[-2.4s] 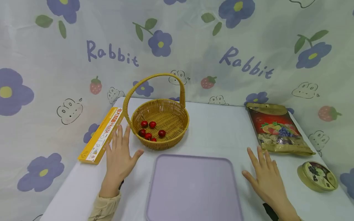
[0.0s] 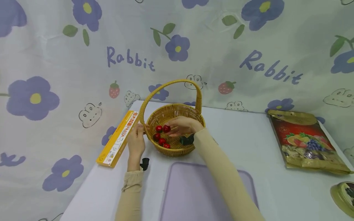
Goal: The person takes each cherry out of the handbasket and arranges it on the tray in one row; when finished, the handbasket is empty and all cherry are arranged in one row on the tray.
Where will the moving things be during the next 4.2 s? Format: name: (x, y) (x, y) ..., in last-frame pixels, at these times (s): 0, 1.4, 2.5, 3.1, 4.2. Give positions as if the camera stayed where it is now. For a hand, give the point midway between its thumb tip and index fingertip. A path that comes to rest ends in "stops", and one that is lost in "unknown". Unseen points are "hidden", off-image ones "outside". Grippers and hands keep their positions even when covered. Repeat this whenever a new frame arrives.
right hand: (161, 127) (174, 173) (170, 127) (160, 129) (150, 139)

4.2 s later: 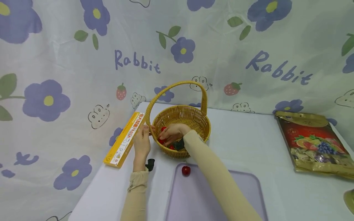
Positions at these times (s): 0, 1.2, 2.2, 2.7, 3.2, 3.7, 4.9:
red cherry: hidden (203, 128) (201, 166) (194, 168) stops
red cherry: (166, 139) (166, 139) (166, 139) (166, 139) (166, 139) (166, 139) (159, 132)
right hand: (156, 140) (199, 125) (198, 165) (194, 168) (200, 150) (190, 121) (153, 131)

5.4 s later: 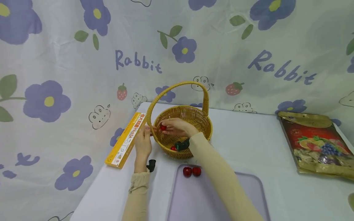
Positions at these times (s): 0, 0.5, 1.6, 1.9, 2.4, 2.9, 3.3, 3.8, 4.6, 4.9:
red cherry: (163, 127) (186, 123) (207, 168) (207, 170) stops
right hand: (157, 124) (185, 122) (200, 171) (200, 173) (203, 173) (204, 166) (208, 150) (195, 122) (170, 139) (166, 145)

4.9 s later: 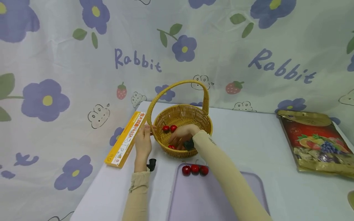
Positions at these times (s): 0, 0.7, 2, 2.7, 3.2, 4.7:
red cherry: (172, 147) (175, 134) (213, 149) (214, 168) (213, 171) (213, 171)
right hand: (165, 144) (169, 134) (209, 153) (210, 170) (211, 170) (164, 118)

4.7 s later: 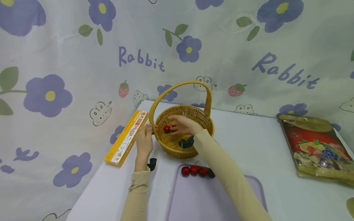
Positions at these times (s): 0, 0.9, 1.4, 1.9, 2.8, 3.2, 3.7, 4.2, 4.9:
red cherry: (167, 129) (162, 127) (173, 120) (194, 115) (225, 158) (226, 171) (223, 174) stops
right hand: (165, 117) (157, 124) (170, 118) (190, 114) (220, 160) (221, 174) (220, 177) (223, 178) (209, 137)

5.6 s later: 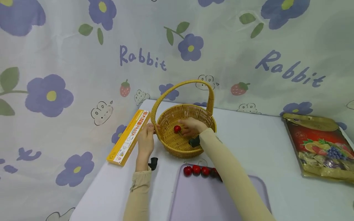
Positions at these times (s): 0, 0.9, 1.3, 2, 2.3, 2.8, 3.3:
red cherry: (177, 129) (163, 133) (163, 125) (213, 133) (225, 145) (238, 171) (236, 178)
right hand: (177, 121) (158, 128) (159, 123) (210, 129) (221, 143) (232, 170) (228, 179)

